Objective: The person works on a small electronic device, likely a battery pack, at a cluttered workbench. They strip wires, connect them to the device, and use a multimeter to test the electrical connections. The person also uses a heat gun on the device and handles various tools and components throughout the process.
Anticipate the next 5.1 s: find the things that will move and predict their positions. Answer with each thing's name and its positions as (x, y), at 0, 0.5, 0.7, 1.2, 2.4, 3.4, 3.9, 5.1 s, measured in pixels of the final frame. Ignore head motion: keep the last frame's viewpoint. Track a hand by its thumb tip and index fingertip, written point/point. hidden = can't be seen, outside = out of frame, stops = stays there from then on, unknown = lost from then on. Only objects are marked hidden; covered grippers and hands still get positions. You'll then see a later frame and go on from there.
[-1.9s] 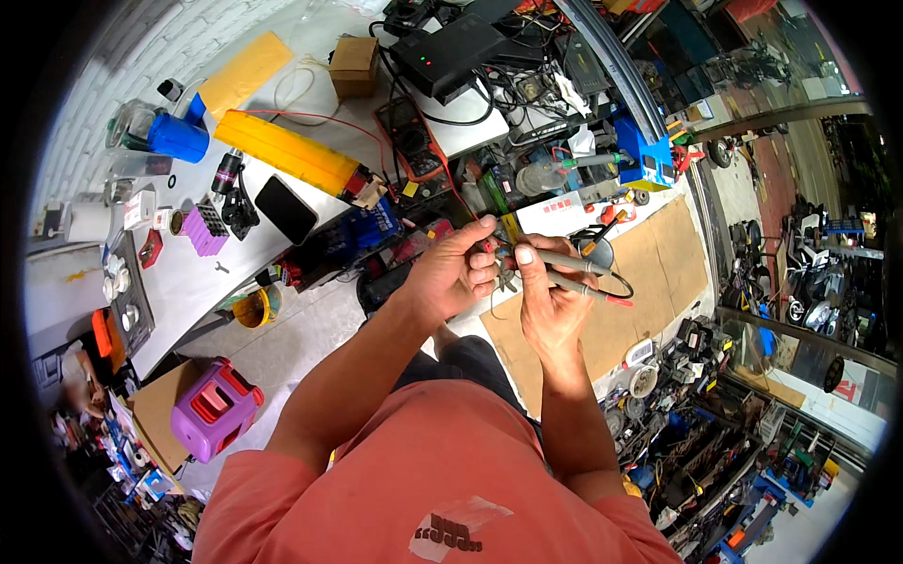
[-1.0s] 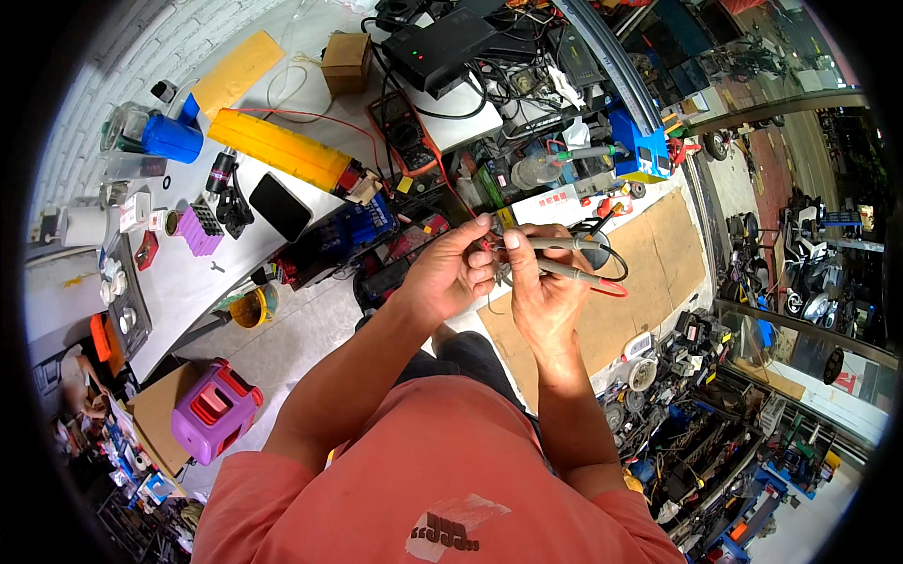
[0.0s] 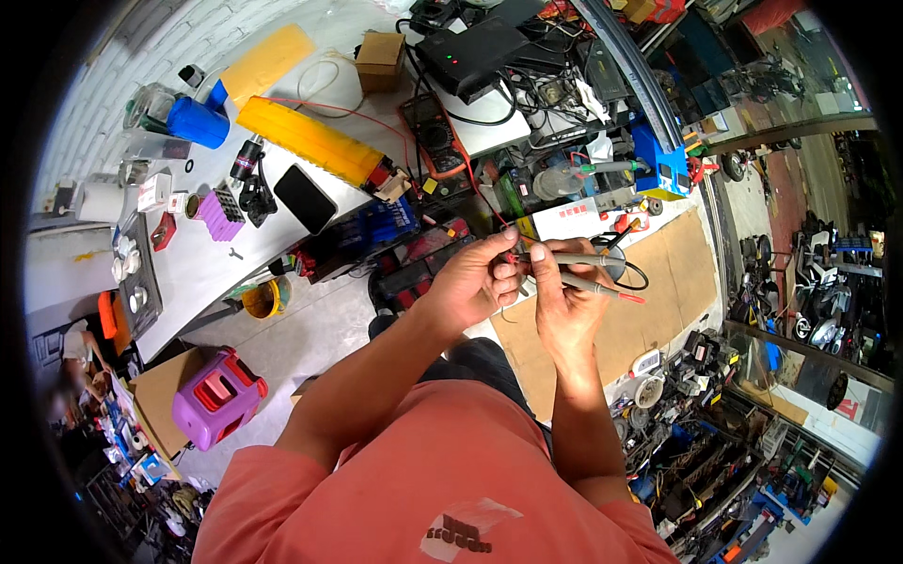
pair of grey multimeter probes: (581, 272) (578, 271) (578, 271) (579, 272) (555, 269) (542, 276) (547, 274) (576, 270)
short adapter cable with connector: (512, 258) (509, 261) (510, 260) (509, 260) (502, 264) (489, 274) (485, 279) (503, 242)
left hand: (509, 228)/(537, 243) (509, 233)/(515, 255) (510, 233)/(516, 255) (509, 233)/(513, 256) (497, 248)/(506, 267) (486, 259)/(499, 280) (469, 244)/(478, 256) (490, 240)/(491, 232)
right hand: (537, 251)/(539, 257) (536, 251)/(541, 260) (536, 252)/(541, 259) (535, 253)/(537, 260) (515, 261)/(520, 259) (501, 278)/(502, 279) (502, 281)/(503, 282) (536, 243)/(527, 242)

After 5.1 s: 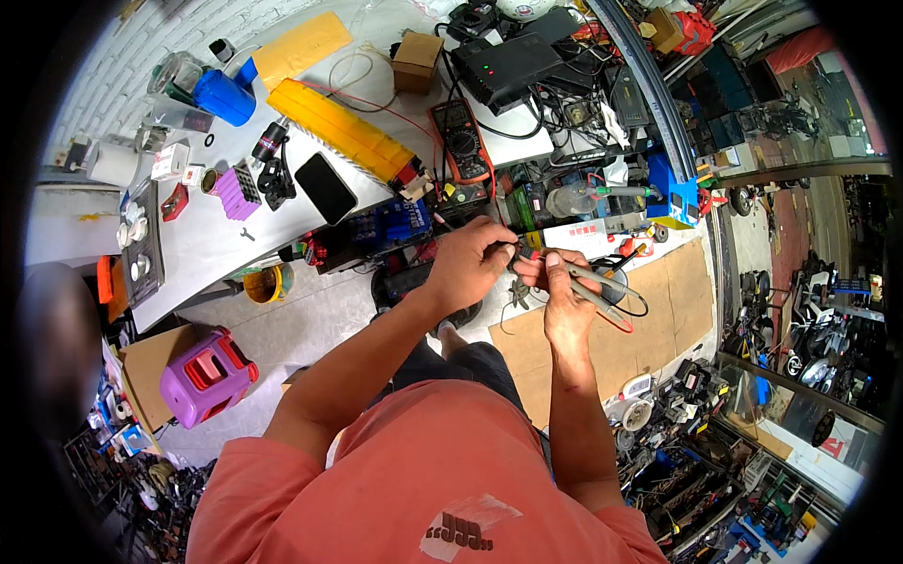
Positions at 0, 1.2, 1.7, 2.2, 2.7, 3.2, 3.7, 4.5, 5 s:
pair of grey multimeter probes: (588, 286) (573, 289) (576, 298) (575, 297) (577, 301) (580, 299) stops

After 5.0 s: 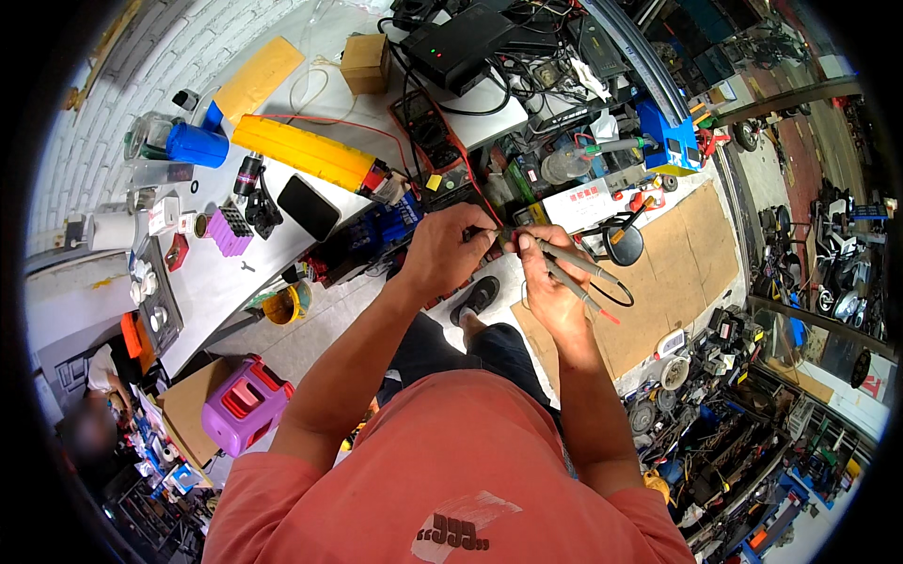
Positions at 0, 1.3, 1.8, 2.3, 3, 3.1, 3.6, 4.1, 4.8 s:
pair of grey multimeter probes: (569, 268) (557, 280) (564, 271) (566, 268) (595, 257) (595, 257) (596, 261) (589, 262) (575, 267)
right hand: (521, 239)/(522, 238) (509, 252)/(513, 250) (520, 244)/(522, 243) (521, 240)/(523, 240) (553, 233)/(540, 232) (553, 233)/(539, 232) (550, 235)/(536, 237) (543, 235)/(532, 236) (526, 241)/(518, 238)

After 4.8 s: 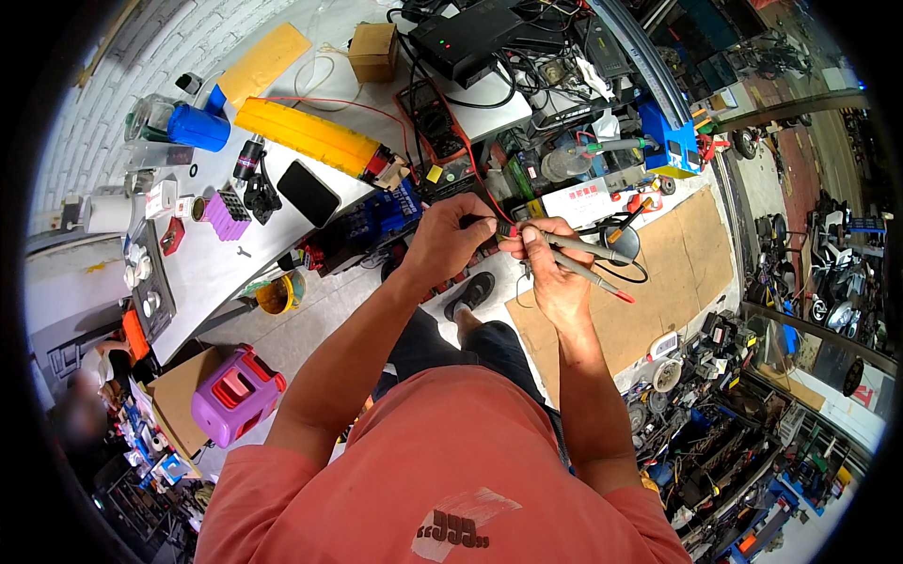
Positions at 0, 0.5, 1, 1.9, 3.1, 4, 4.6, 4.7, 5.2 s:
pair of grey multimeter probes: (577, 258) (578, 259) (578, 259) (578, 256) (579, 260) (572, 260) (572, 259) (572, 259) (593, 243)
right hand: (530, 230)/(521, 227) (530, 231)/(522, 228) (530, 232)/(522, 230) (530, 229)/(521, 228) (532, 233)/(527, 232) (524, 232)/(519, 231) (523, 231)/(518, 230) (525, 231)/(519, 229) (548, 219)/(533, 221)

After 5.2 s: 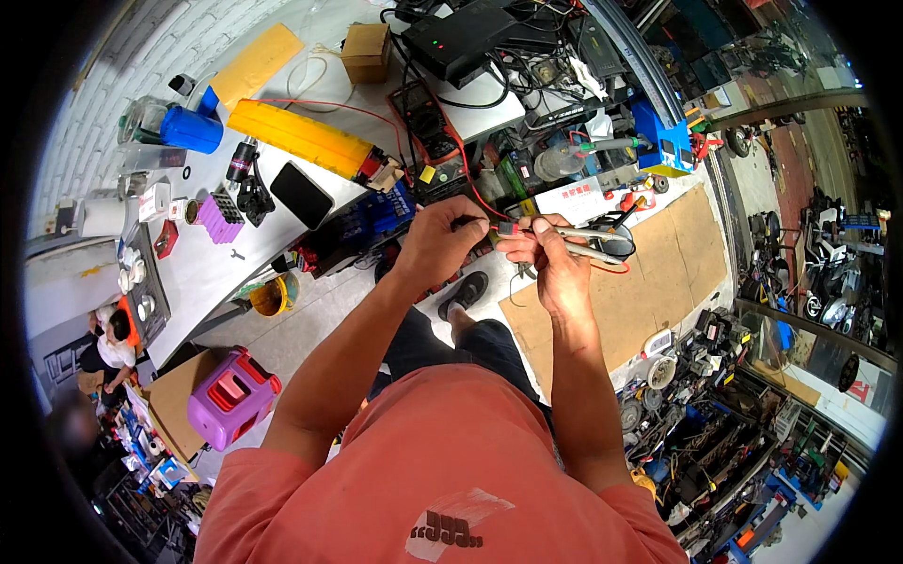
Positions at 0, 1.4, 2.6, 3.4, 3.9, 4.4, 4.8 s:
pair of grey multimeter probes: (586, 243) (632, 118) hidden hidden hidden (429, 16) (429, 16)
short adapter cable with connector: (502, 228) (474, 241) hidden hidden hidden hidden hidden
black charger box with indicator lights: (459, 39) (459, 39) (475, 32) outside outside outside outside
long yellow battery pack: (306, 141) (306, 141) (306, 141) (307, 140) (304, 152) (304, 153) (304, 164)
left hand: (483, 227)/(484, 224) (472, 253)/(474, 232) (323, 254)/(328, 240) (326, 135)/(315, 113) (347, 133)/(331, 110) (346, 129)/(330, 107) (333, 132)/(321, 108)
right hand: (541, 220)/(525, 222) (648, 107)/(630, 132) (513, 60)/(503, 76) outside outside/(442, 1) (546, 122)/(540, 125) (471, 228)/(475, 225)

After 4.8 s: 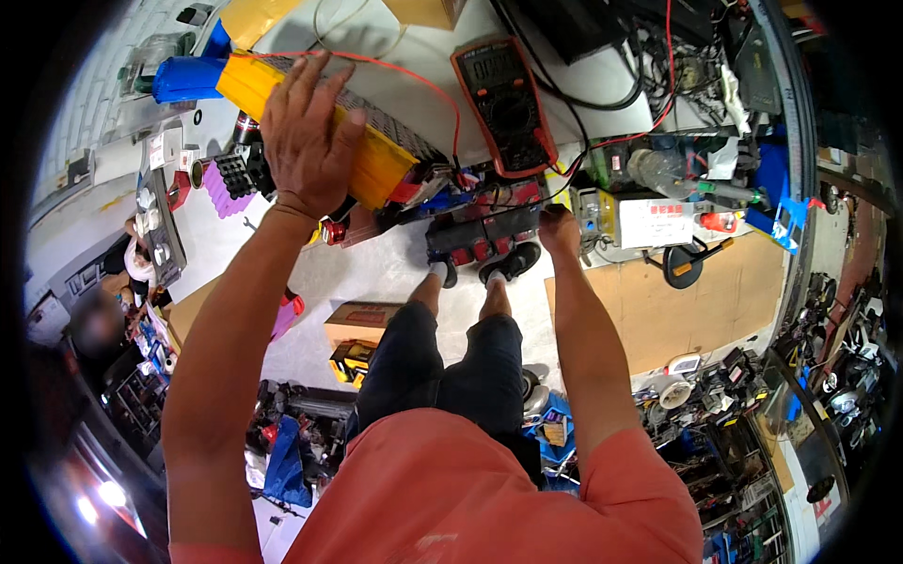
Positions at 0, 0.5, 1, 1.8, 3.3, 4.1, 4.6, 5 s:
short adapter cable with connector: hidden hidden (346, 309) (498, 325) (470, 398) (200, 91) outside outside
long yellow battery pack: (327, 134) (353, 128) (328, 103) stops
black charger cable with plug: hidden (529, 239) (448, 323) (586, 294) (635, 369) hidden hidden hidden
left hand: (361, 109)/(349, 64) (372, 95)/(371, 48) (371, 213)/(378, 172) (491, 339)/(497, 322) (508, 384)/(491, 350) (301, 61)/(337, 27) outside (435, 81)/(446, 44)
right hand: (540, 215)/(547, 211) (486, 240)/(489, 236) (458, 333)/(452, 325) (588, 294)/(581, 284) (654, 344)/(648, 336) unknown

